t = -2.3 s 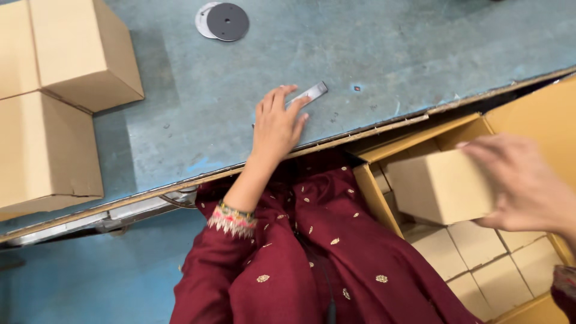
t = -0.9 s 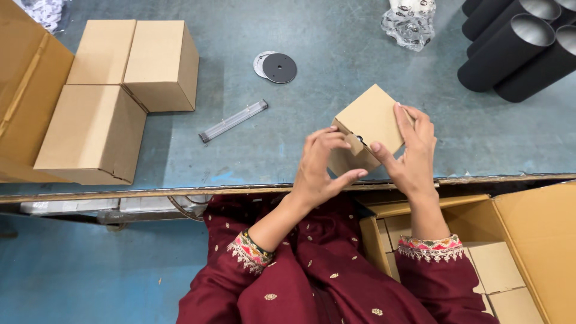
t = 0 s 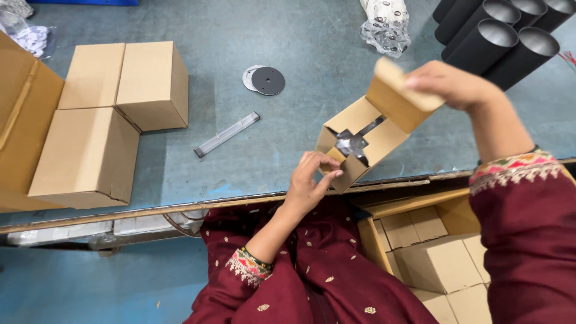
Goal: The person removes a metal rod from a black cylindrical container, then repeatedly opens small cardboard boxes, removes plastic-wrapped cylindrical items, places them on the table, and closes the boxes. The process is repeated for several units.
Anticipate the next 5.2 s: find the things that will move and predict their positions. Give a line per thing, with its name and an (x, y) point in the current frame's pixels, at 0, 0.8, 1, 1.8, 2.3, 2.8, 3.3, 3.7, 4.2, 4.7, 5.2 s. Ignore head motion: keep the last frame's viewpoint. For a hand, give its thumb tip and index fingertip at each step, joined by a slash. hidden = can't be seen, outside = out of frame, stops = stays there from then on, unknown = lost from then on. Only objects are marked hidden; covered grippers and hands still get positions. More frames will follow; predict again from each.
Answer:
small cardboard box: (358, 146) (360, 155) (355, 153) (355, 153) (339, 117) (358, 119) (330, 128) (353, 137) (353, 137) (353, 137) (356, 131)
black metal cylinder: (350, 144) (350, 144) (350, 144) (361, 142) (325, 136) (291, 131) (332, 83) (341, 57) (322, 64) (263, 30) (298, 93)
clear plastic bag: (350, 142) (350, 142) (350, 142) (368, 134) (325, 133) (286, 131) (331, 69) (343, 42) (322, 76) (340, 74) (344, 104)
left hand: (341, 172)/(335, 164) (346, 101)/(349, 83) (330, 95)/(331, 85) (378, 139)/(381, 137) (285, 128)/(301, 120) (277, 125)/(285, 119) (344, 87)/(323, 63) (369, 76)/(348, 64) (326, 31)/(316, 47) outside (318, 67)/(322, 58)
right hand: (403, 81)/(391, 86) (376, 153)/(376, 125) (381, 159)/(374, 126) (334, 186)/(393, 154) (363, 133)/(306, 95) (362, 145)/(348, 85) (323, 147)/(365, 94) (309, 94)/(387, 30) (306, 114)/(358, 41) (352, 97)/(343, 83) (376, 95)/(381, 75)

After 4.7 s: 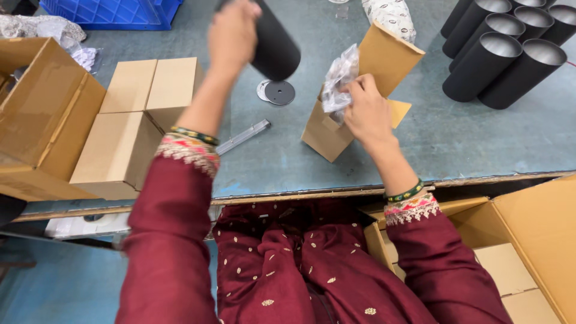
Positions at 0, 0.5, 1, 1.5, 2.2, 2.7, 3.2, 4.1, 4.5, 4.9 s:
small cardboard box: (337, 121) (339, 123) (343, 129) (341, 127) (329, 123) (331, 125) (332, 125) (316, 148) (161, 167) (163, 151)
black metal cylinder: (268, 43) (302, 100) (298, 93) stops
clear plastic bag: (340, 83) (343, 109) (346, 122) hidden hidden hidden hidden hidden hidden hidden
left hand: outside/(256, 1) (319, 76)/(323, 69) (341, 103)/(344, 87) (333, 115)/(351, 95) (326, 138)/(334, 127) (331, 128)/(335, 127) (329, 128)/(335, 126) (319, 176)/(318, 125) (190, 190)/(129, 201) (198, 170)/(146, 181)
right hand: (351, 103)/(343, 91) (370, 99)/(375, 82) (360, 101)/(363, 81) (359, 94)/(356, 80) (347, 150)/(356, 135) (340, 145)/(343, 134) (341, 140)/(353, 131) (344, 201)/(352, 191) (327, 175)/(328, 165) (325, 203)/(324, 194)

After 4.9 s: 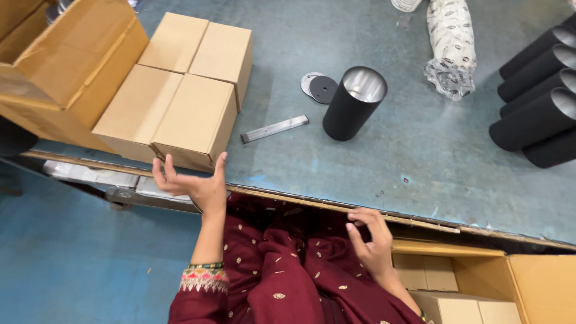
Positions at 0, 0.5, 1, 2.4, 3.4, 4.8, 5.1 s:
small cardboard box: (452, 310) (452, 310) (452, 310) outside (437, 319) (435, 302) (435, 293)
clear plastic blade case: (275, 129) (279, 130) (322, 187) (398, 139) stops
left hand: (225, 155)/(171, 154) (275, 143)/(274, 124) (309, 183)/(314, 173) (372, 191)/(381, 175) (353, 241)/(355, 239) (357, 238)/(357, 238) (352, 241)/(353, 239)
right hand: (351, 224)/(352, 216) (354, 237)/(357, 232) (399, 272)/(402, 270) outside/(445, 306) outside/(437, 295) outside/(435, 292) (459, 316)/(427, 256)

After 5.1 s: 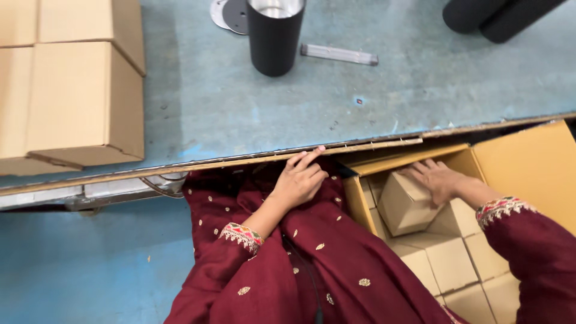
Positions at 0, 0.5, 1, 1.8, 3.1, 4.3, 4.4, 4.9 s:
small cardboard box: (409, 200) (406, 215) (398, 109) (331, 93) (331, 104) (339, 97) (339, 96) (333, 98)
left hand: (321, 178)/(322, 176) (322, 178)/(322, 176) (308, 162)/(311, 155) (316, 101)/(327, 77) (331, 122)/(327, 89) (312, 133)/(298, 108) (315, 108)/(297, 75) (303, 38)/(303, 28)
right hand: (434, 212)/(399, 167) (419, 240)/(402, 185) (399, 119)/(437, 44) (336, 70)/(330, 42) (337, 70)/(324, 48) (367, 46)/(368, 26) (391, 23)/(395, 1) (353, 131)/(326, 105)

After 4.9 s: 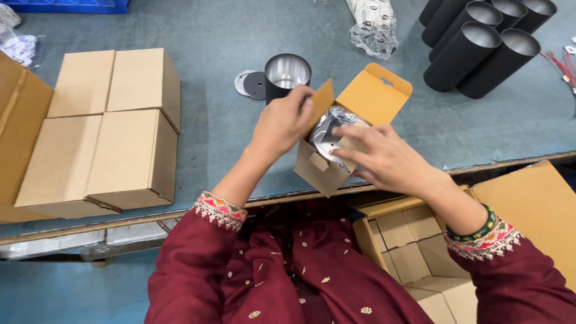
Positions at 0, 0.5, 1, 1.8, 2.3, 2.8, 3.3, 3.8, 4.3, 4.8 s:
small cardboard box: (337, 147) (328, 144) (326, 149) (328, 147) (326, 147) (335, 143) (334, 145) (330, 143) (331, 145) (333, 140)
black metal cylinder: (333, 135) (333, 135) (333, 135) (336, 135) (329, 132) (450, 64) (402, 124) (404, 119) stops
clear plastic bag: (335, 128) (335, 128) (336, 125) (341, 137) (333, 127) (344, 130) (354, 131) (332, 147) stops
left hand: (311, 102)/(310, 95) (284, 136)/(289, 131) (324, 138)/(320, 131) (345, 172)/(340, 100) (339, 166)/(313, 91) (335, 165)/(314, 94) (338, 165)/(324, 141) (279, 117)/(284, 106) (312, 120)/(315, 109) (316, 132)/(318, 115)
right hand: (356, 173)/(332, 152) (352, 167)/(375, 137) (337, 171)/(332, 148) (352, 146)/(344, 144) (350, 152)/(351, 153) (458, 106)/(479, 82) (396, 130)/(405, 120) (374, 131)/(364, 119) (346, 125)/(355, 101) (330, 169)/(342, 143)

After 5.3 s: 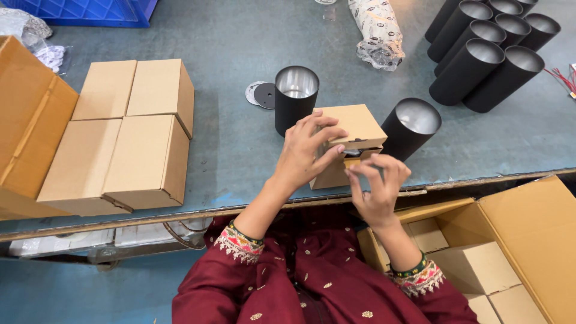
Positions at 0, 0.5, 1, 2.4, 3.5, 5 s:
small cardboard box: (347, 144) (347, 144) (345, 142) (101, 75) hidden (123, 83)
small cardboard box: (477, 268) (477, 268) (477, 268) hidden (466, 269) (438, 216)
left hand: (341, 149)/(342, 133) (343, 158)/(342, 144) (346, 169)/(343, 144) (136, 74)/(30, 62) (250, 161)/(227, 131) (308, 223)/(311, 207)
right hand: (348, 170)/(355, 167) (349, 179)/(352, 180) (347, 166)/(353, 153) (392, 178)/(393, 178) (480, 262)/(503, 259) (467, 238)/(493, 196)

